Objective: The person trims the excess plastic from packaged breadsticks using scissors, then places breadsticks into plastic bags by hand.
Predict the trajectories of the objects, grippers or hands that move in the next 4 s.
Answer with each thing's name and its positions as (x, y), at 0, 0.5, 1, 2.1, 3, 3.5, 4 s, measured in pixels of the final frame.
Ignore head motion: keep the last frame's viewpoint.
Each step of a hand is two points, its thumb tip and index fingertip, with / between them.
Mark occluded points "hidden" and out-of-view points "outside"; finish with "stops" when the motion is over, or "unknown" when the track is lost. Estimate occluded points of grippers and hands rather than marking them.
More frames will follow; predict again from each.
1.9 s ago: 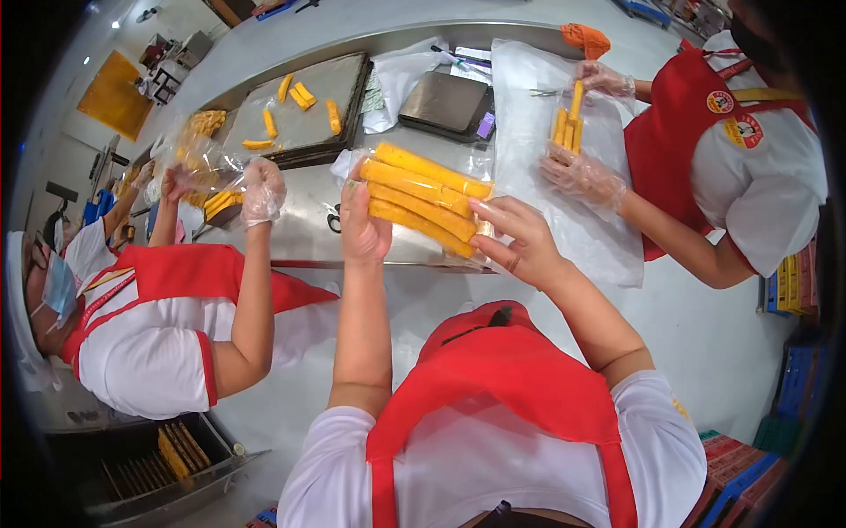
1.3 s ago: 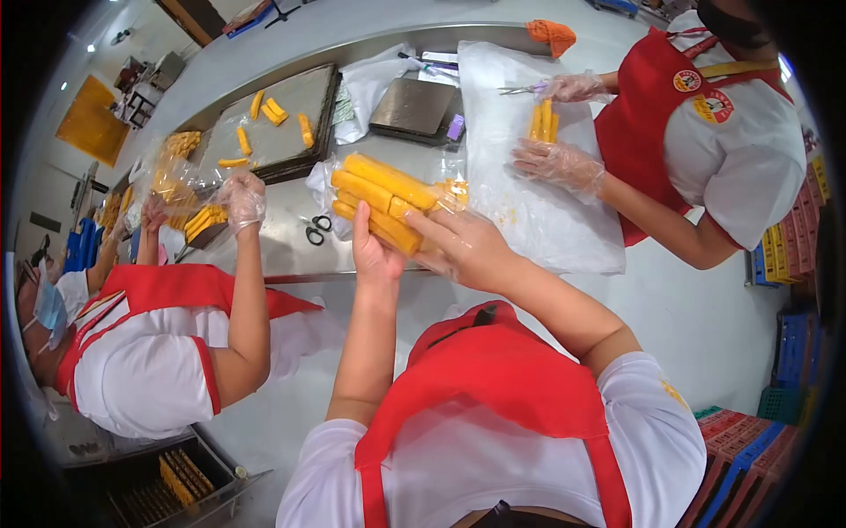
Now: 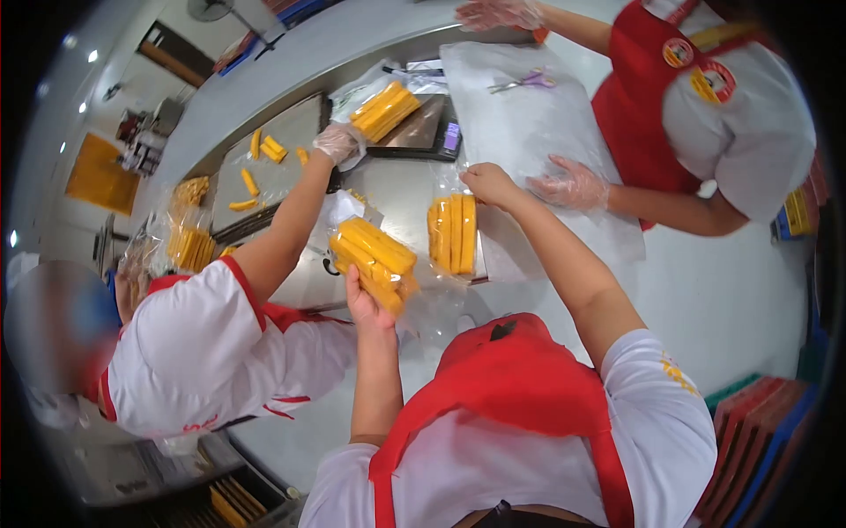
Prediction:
clear bag of breadsticks: (374, 264) (387, 196) (445, 173) outside hidden hidden hidden
clear bag of breadsticks: (452, 232) (505, 229) (545, 453) outside outside stops
left hand: (348, 267)/(363, 244) (387, 206)/(415, 194) (444, 193)/(504, 196) outside unknown
right hand: (459, 176)/(468, 189) (542, 237)/(539, 234) (531, 524)/(541, 511) outside unknown

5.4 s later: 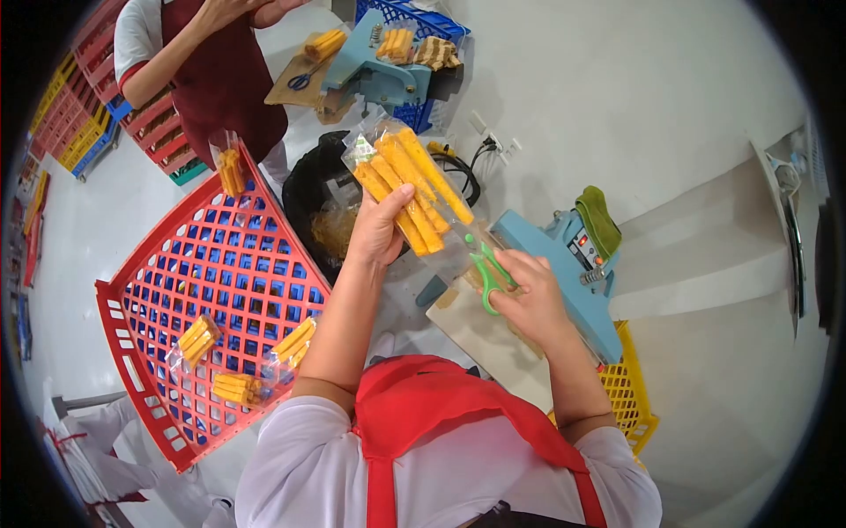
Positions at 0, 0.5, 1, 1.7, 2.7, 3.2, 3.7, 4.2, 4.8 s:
clear bag of breadsticks: (410, 189) (356, 173) (322, 155) (304, 155) (394, 172) (437, 170) (434, 131) (394, 79) (384, 21)
green-handled scissors: (484, 264) (448, 245) (425, 218) (424, 242) (536, 305) (527, 268) (531, 234) (504, 194) (496, 149)
left hand: (407, 184)/(405, 165) (345, 165)/(340, 150) (309, 154)/(310, 136) (277, 163)/(292, 136) (361, 166)/(388, 142) (408, 156)/(441, 153) (449, 151)/(414, 106) (397, 92)/(376, 58) (404, 44)/outside
right hand: (492, 295)/(499, 253) (458, 264)/(457, 234) (442, 244)/(436, 210) (433, 270)/(434, 235) (536, 333)/(529, 305) (515, 294)/(512, 266) (514, 264)/(516, 236) (485, 231)/(487, 201) (468, 193)/(469, 159)

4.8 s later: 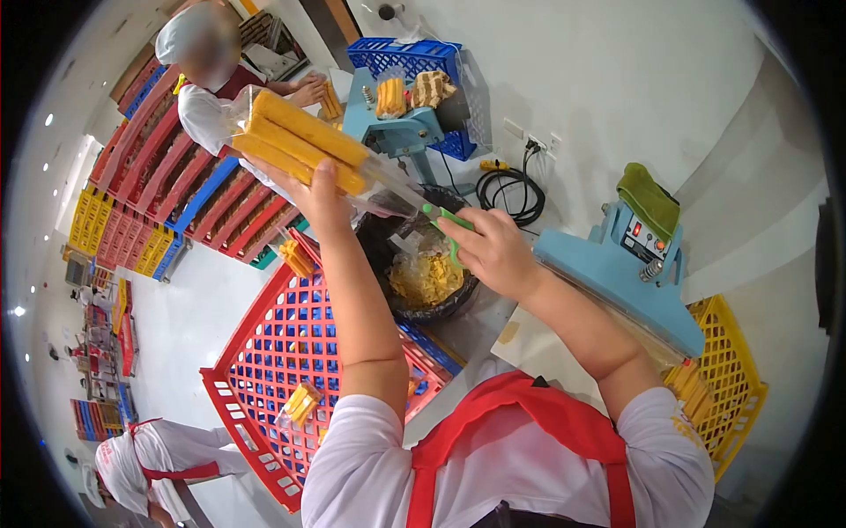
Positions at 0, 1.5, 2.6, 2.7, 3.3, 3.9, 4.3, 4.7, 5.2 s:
clear bag of breadsticks: (304, 145) (376, 195) (427, 258) (427, 249) (467, 228) (439, 267) (455, 279) (445, 297) (444, 291)
green-handled scissors: (444, 220) (596, 221) (661, 273) (662, 276) stops
left hand: (325, 161)/(258, 140) (360, 197)/(369, 168) (388, 237)/(418, 222) (395, 235)/(420, 225) (453, 230)/(417, 219) (388, 250)/(412, 225) (405, 254)/(437, 235) (400, 261)/(429, 246) (388, 259)/(414, 240)
right hand: (463, 251)/(445, 223) (592, 240)/(594, 205) (660, 278)/(661, 262) (663, 282)/(662, 270) (518, 299)/(511, 285) (490, 287)/(465, 288) (531, 322)/(508, 304) (521, 349)/(500, 328) (519, 337)/(509, 318)

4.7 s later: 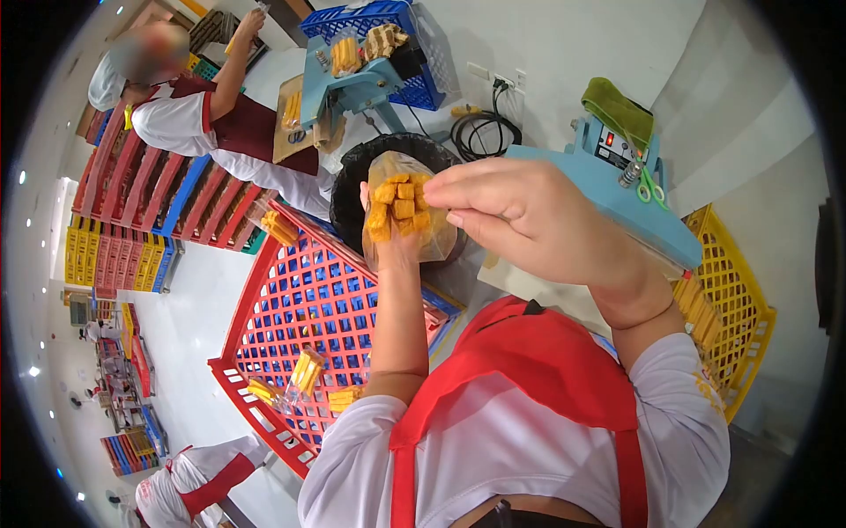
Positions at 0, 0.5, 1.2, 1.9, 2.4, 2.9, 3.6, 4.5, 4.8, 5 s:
clear bag of breadsticks: (402, 206) (402, 203) (419, 201) (413, 210) (418, 209) (421, 208) (429, 208) (438, 215) (447, 217) (446, 215)
single yellow breadstick: hidden hidden hidden hidden hidden (421, 181) (433, 186) (525, 215) (522, 224) (514, 222)
left hand: (364, 193)/(390, 173) (350, 191)/(373, 169) (346, 203)/(363, 179) (346, 215)/(362, 189) (362, 214)/(384, 187) (373, 215)/(396, 196) (396, 209)/(424, 189) (369, 214)/(371, 182) (383, 212)/(381, 183) (379, 206)/(376, 180)
right hand: (464, 217)/(438, 197) (477, 225)/(463, 207) (489, 207)/(480, 182) (474, 205)/(468, 191) (477, 204)/(457, 188) (475, 197)/(458, 185) (482, 178)/(464, 161) (582, 222)/(573, 220) (574, 228)/(565, 230) (569, 234)/(560, 234)

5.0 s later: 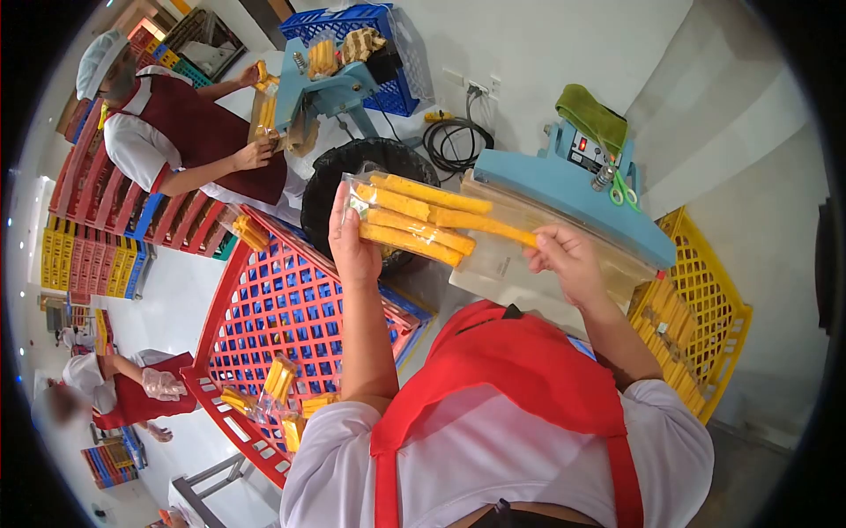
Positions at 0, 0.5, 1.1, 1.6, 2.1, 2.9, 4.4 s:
clear bag of breadsticks: (418, 218) (419, 213) (388, 193) (385, 195) (376, 198) (353, 191) (440, 186)
single yellow breadstick: (486, 224) (484, 218) (492, 217) (524, 226) (509, 232) (489, 230) hidden
left hand: (351, 209)/(348, 182) (367, 204)/(353, 176) (358, 185)/(365, 171) (352, 189)/(357, 171) (329, 189)/(344, 170) (302, 193)/(317, 167) (383, 189)/(371, 162)
right hand: (542, 236)/(532, 236) (533, 236)/(520, 230) (543, 233)/(532, 228) (565, 242)/(555, 239) (550, 245)/(541, 244) (539, 253)/(525, 241) (507, 186)/(489, 166)

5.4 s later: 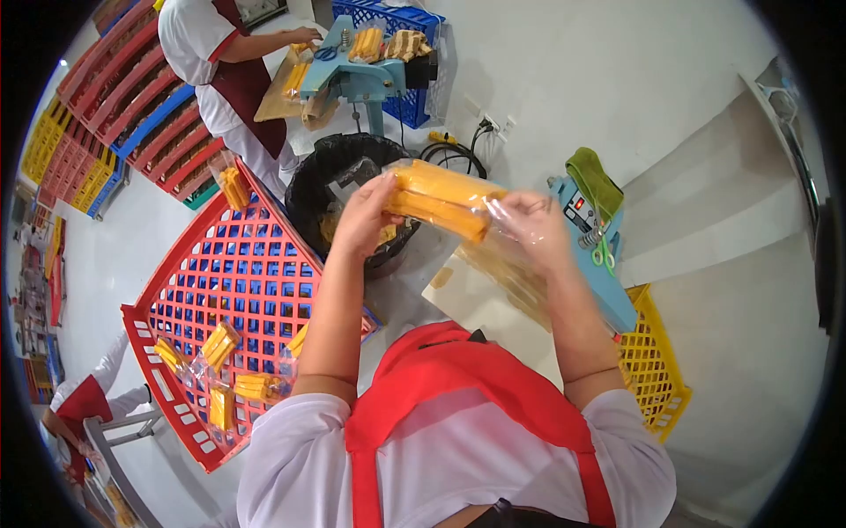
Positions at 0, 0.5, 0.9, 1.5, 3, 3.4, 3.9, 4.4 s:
clear bag of breadsticks: (444, 201) (408, 189) (391, 194) (391, 217) (389, 211) (381, 225) (410, 214) (412, 225)
single yellow breadstick: hidden hidden hidden hidden (482, 215) (448, 244) hidden hidden
left hand: (390, 178)/(405, 177) (344, 163)/(356, 145) (336, 182)/(341, 143) (352, 243)/(331, 150) (352, 239)/(311, 147) (341, 252)/(311, 147) (386, 225)/(374, 152) (366, 190)/(395, 197)
right hand: (495, 205)/(494, 215) (491, 183)/(479, 172) (475, 202)/(456, 168) (475, 233)/(472, 209) (559, 241)/(548, 222) (540, 269)/(506, 254) (472, 230)/(472, 243) (471, 259)/(473, 247)

